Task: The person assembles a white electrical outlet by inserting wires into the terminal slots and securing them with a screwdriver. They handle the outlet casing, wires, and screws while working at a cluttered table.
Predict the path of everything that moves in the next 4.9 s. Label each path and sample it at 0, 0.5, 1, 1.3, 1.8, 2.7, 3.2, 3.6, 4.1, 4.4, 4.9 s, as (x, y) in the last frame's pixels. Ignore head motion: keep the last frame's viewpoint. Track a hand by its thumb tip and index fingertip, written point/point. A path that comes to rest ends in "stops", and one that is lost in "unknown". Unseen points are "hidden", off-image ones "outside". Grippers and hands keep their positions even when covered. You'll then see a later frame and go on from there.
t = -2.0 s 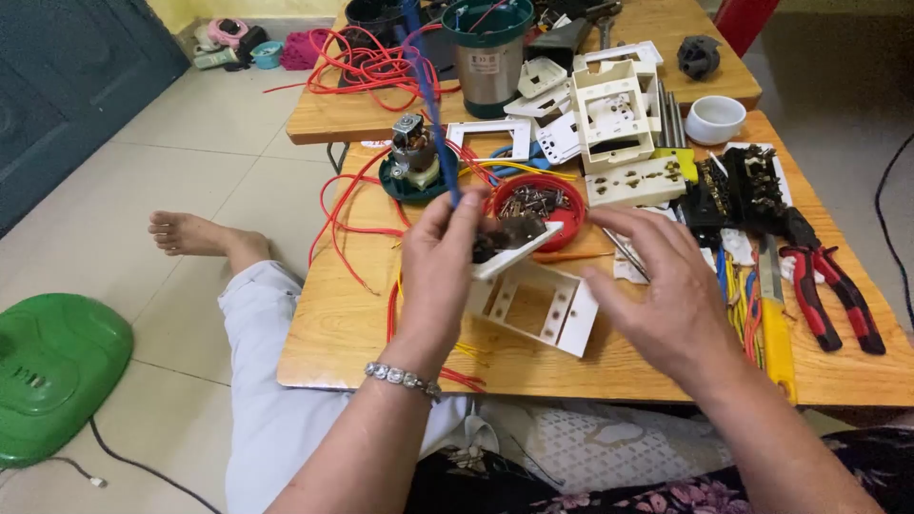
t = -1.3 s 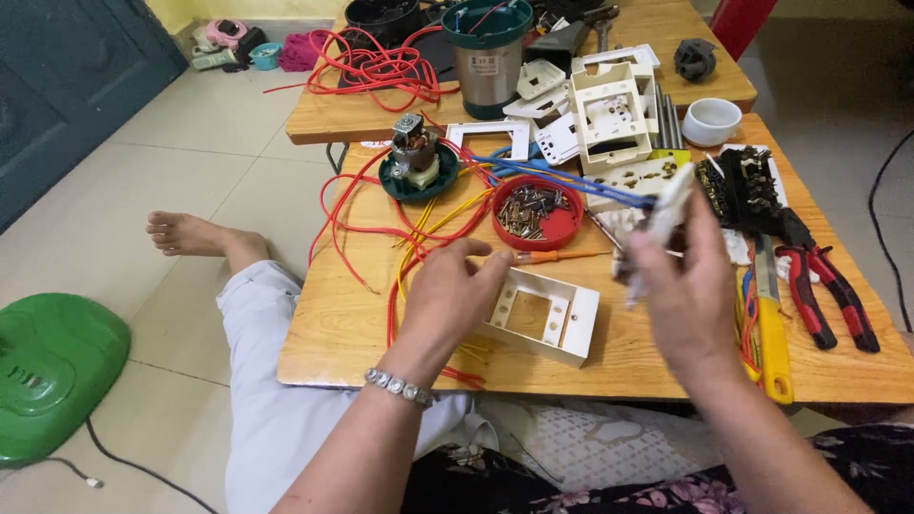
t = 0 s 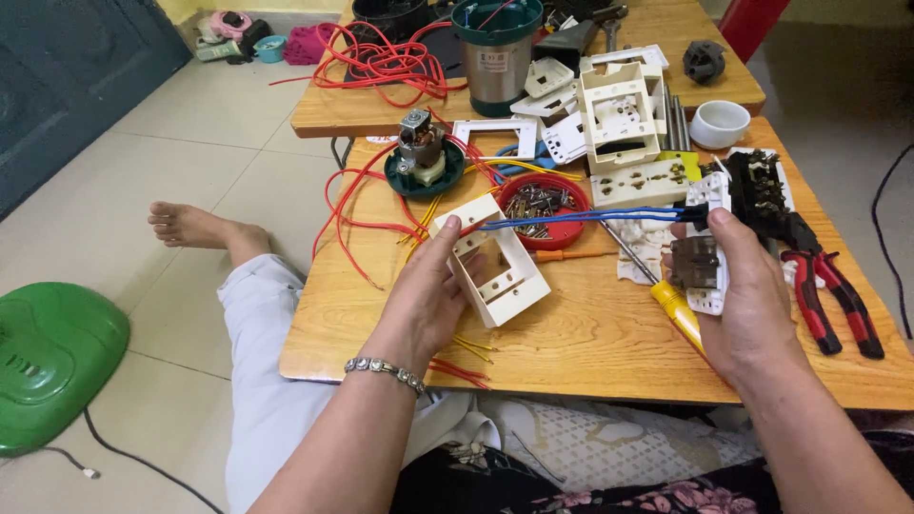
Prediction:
white switch outlet with blue wires: (703, 246) (689, 230) (689, 200) (698, 250) (701, 249) (658, 290) (614, 335) (604, 345) (607, 339) (608, 333) (614, 339)
cream plastic outlet back box: (491, 261) (495, 259) (504, 258) (517, 260) (504, 262) (498, 261) (478, 219) (475, 212) (479, 201) (478, 185) (500, 180)
left hand: (451, 222)/(464, 229) (456, 222)/(469, 230) (468, 222)/(457, 232) (451, 216)/(487, 226) (467, 248)/(479, 243) (441, 226)/(474, 228) (498, 229)/(449, 187) (503, 233)/(455, 187) (509, 233)/(456, 181) (508, 219)/(453, 167) (523, 223)/(483, 154)
right hand: (721, 218)/(689, 221) (690, 227)/(690, 194) (667, 208)/(707, 183) (678, 192)/(717, 193) (690, 183)/(702, 183) (660, 220)/(654, 234) (603, 265)/(605, 233) (501, 238)/(494, 206) (511, 221)/(502, 209) (499, 193)/(498, 207) (502, 185)/(505, 199)

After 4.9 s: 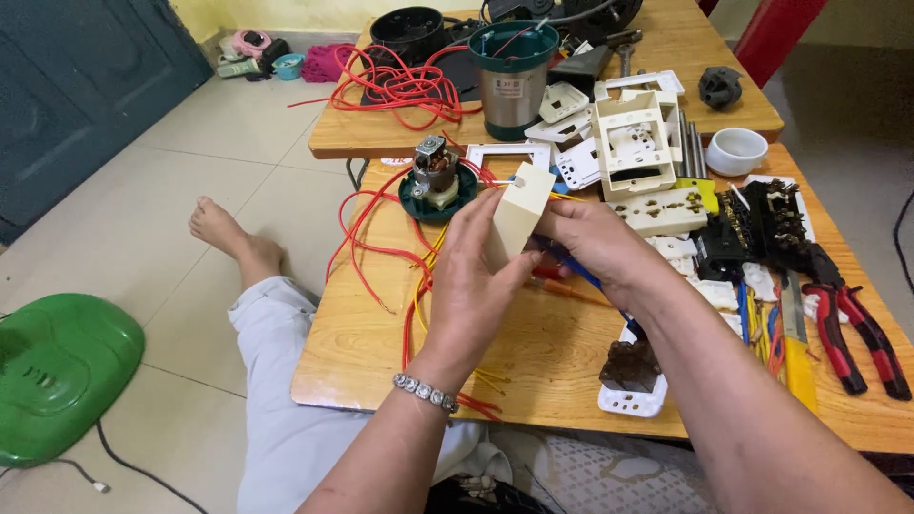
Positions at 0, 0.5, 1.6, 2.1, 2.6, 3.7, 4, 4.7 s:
white switch outlet with blue wires: (633, 377) (637, 377) (626, 400) (620, 400) (615, 395) (709, 317) (699, 327) (682, 349)
cream plastic outlet back box: (520, 214) (526, 207) (556, 210) (534, 211) (514, 243) (504, 281) (499, 282) (498, 286)
left hand: (541, 256)/(502, 186) (543, 260)/(512, 177) (534, 271)/(542, 175) (552, 260)/(520, 202) (528, 231)/(509, 213) (487, 229)/(482, 224) (477, 245)/(474, 239) (484, 257)/(483, 258)
right hand: (520, 216)/(522, 229) (521, 215)/(522, 229) (539, 226)/(542, 227) (531, 217)/(532, 218) (536, 231)/(534, 216) (535, 261)/(524, 253) (532, 262)/(519, 253) (512, 283)/(510, 288)

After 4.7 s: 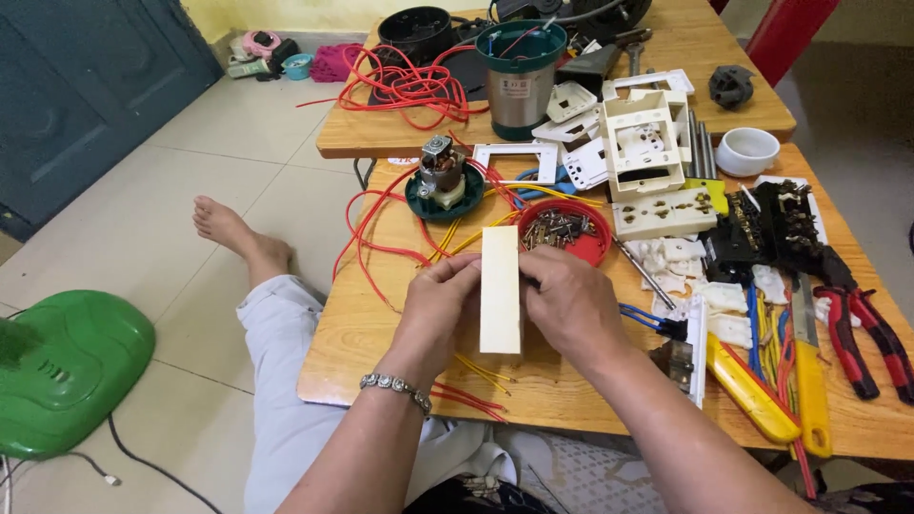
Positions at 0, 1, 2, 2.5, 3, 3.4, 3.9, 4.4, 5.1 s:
white switch outlet with blue wires: (687, 353) (698, 341) (678, 366) (664, 397) (673, 395) (683, 371) (681, 367) (646, 337) (630, 295)
cream plastic outlet back box: (501, 288) (521, 277) (529, 298) (532, 299) (539, 300) (537, 299) (536, 297) (516, 255) (530, 259)
left hand: (488, 259)/(487, 260) (498, 249)/(497, 244) (498, 254)/(497, 237) (496, 249)/(496, 231) (497, 247)/(493, 232) (499, 244)/(499, 234) (523, 254)/(496, 219) (518, 221)/(468, 185) (573, 252)/(518, 213)
right hand: (515, 285)/(513, 290) (514, 270)/(520, 274) (508, 273)/(535, 237) (530, 278)/(549, 236) (572, 262)/(597, 221) (686, 312)/(732, 284) (662, 337)/(715, 338) (658, 304)/(675, 293) (657, 269)/(620, 264)

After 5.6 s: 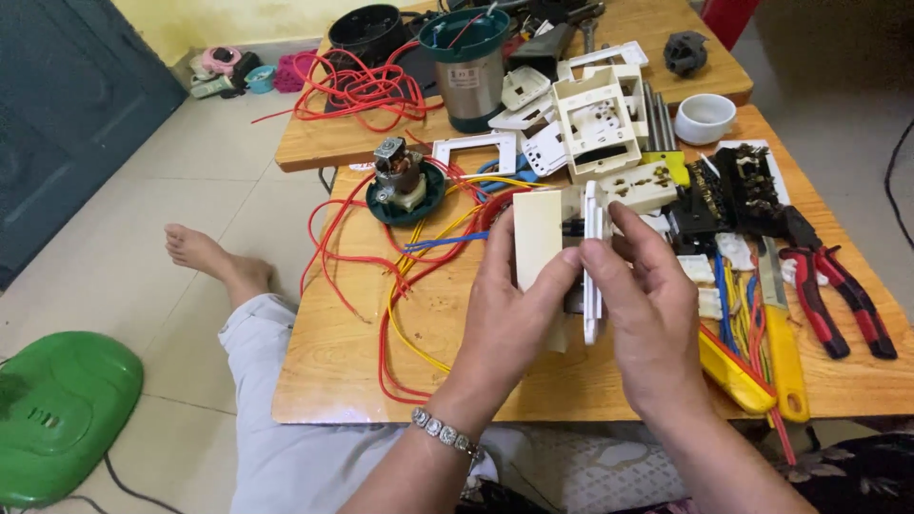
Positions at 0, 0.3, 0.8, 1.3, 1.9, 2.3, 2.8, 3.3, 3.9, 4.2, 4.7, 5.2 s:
white switch outlet with blue wires: (590, 264) (592, 253) (542, 253) (500, 253) (511, 250) (529, 248) (531, 253) (531, 256) (511, 258) (512, 257) (522, 256) (473, 261)
cream plastic outlet back box: (538, 250) (537, 238) (499, 236) (455, 235) (478, 237) (497, 242) (504, 248) (508, 251) (499, 255) (499, 253) (506, 251) (437, 250)
left hand: (587, 256)/(533, 200) (552, 249)/(546, 198) (478, 233)/(518, 242) (447, 233)/(478, 237) (441, 222)/(489, 219) (465, 216)/(503, 215) (452, 223)/(502, 213) (461, 225)/(496, 217) (528, 223)/(490, 216) (526, 222)/(486, 221) (539, 245)/(498, 228) (492, 253)/(442, 222)
right hand: (585, 246)/(610, 208) (582, 266)/(618, 199) (517, 276)/(583, 200) (480, 293)/(537, 202) (515, 276)/(572, 185) (552, 269)/(537, 245) (549, 273)/(535, 239) (551, 274)/(536, 247) (540, 273)/(540, 213) (540, 274)/(541, 212) (553, 277)/(548, 227) (573, 288)/(574, 265)

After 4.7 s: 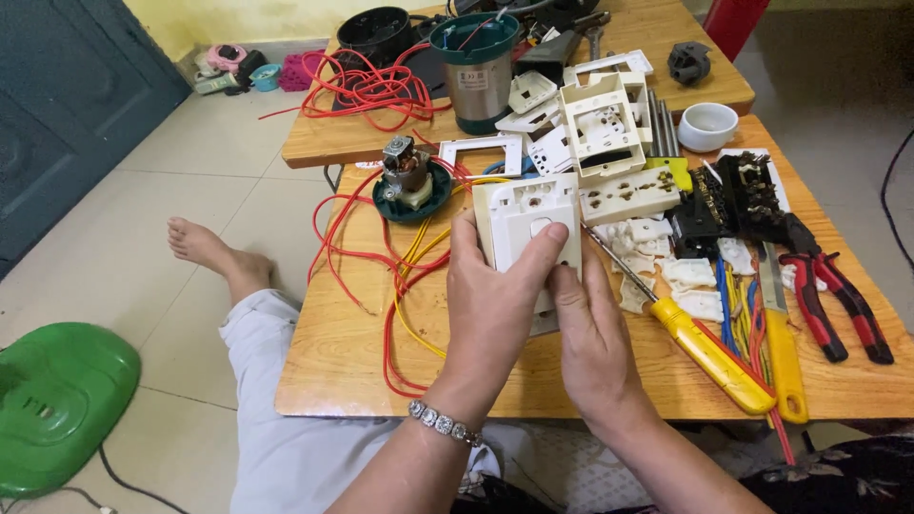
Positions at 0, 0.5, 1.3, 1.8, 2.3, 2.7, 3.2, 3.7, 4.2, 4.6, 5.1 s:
white switch outlet with blue wires: (536, 248) (486, 252) (462, 257) (470, 260) (474, 262) (465, 251) (468, 249) (489, 251) (498, 253) (510, 257) (506, 260)
cream plastic outlet back box: (520, 243) (450, 241) (425, 252) (431, 248) (435, 250) (433, 246) (436, 242) (452, 233) (459, 233) (480, 239) (476, 244)
red dish of screws: hidden (546, 228) (531, 243) (532, 269) (524, 279) stops
long metal screw: hidden hidden hidden hidden hidden hidden (577, 246) (496, 209) (508, 218) (519, 236) (523, 246)
left hand: (554, 236)/(512, 220) (506, 244)/(456, 213) (486, 232)/(434, 215) (498, 240)/(442, 217) (503, 241)/(447, 222) (487, 218)/(441, 211) (493, 210)/(448, 211) (510, 241)/(456, 216) (529, 253)/(461, 219) (542, 271)/(475, 241) (533, 276)/(467, 233)
right hand: (566, 268)/(561, 221) (582, 283)/(582, 260) (570, 268)/(573, 260) (583, 272)/(577, 265) (568, 262)/(568, 257) (563, 270)/(570, 264) (585, 258)/(582, 247) (517, 219)/(512, 206) (530, 229)/(524, 220) (533, 242)/(536, 238) (538, 266)/(535, 249)

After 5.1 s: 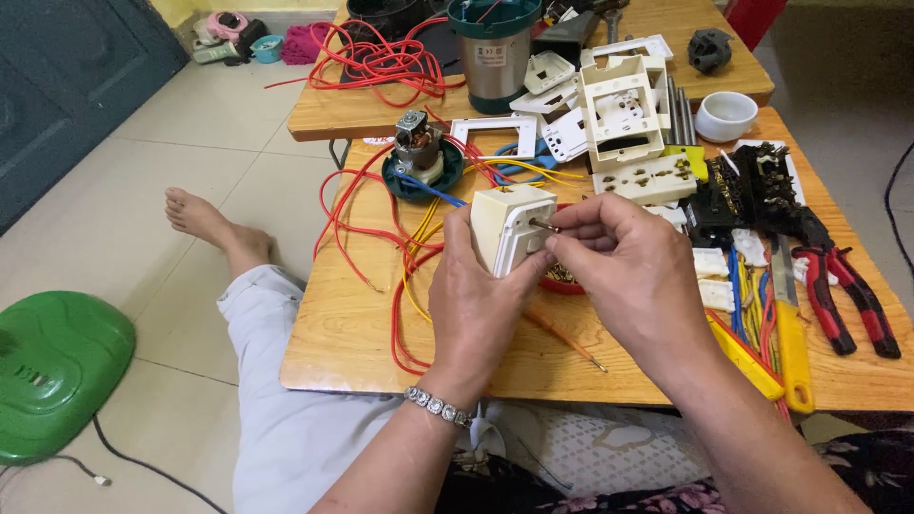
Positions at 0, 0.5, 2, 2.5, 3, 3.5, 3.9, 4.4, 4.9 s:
long metal screw: (543, 226) (540, 242) (535, 238) (530, 240) stops
left hand: (551, 256)/(485, 211) (563, 269)/(487, 222) (542, 275)/(488, 230) stops
right hand: (558, 246)/(555, 229) (554, 256)/(555, 246) (544, 243)/(539, 269) (546, 244)/(546, 246) (545, 274)/(551, 262) (558, 243)/(551, 280) (543, 258)/(551, 285) (529, 266)/(556, 274) (551, 256)/(552, 268)

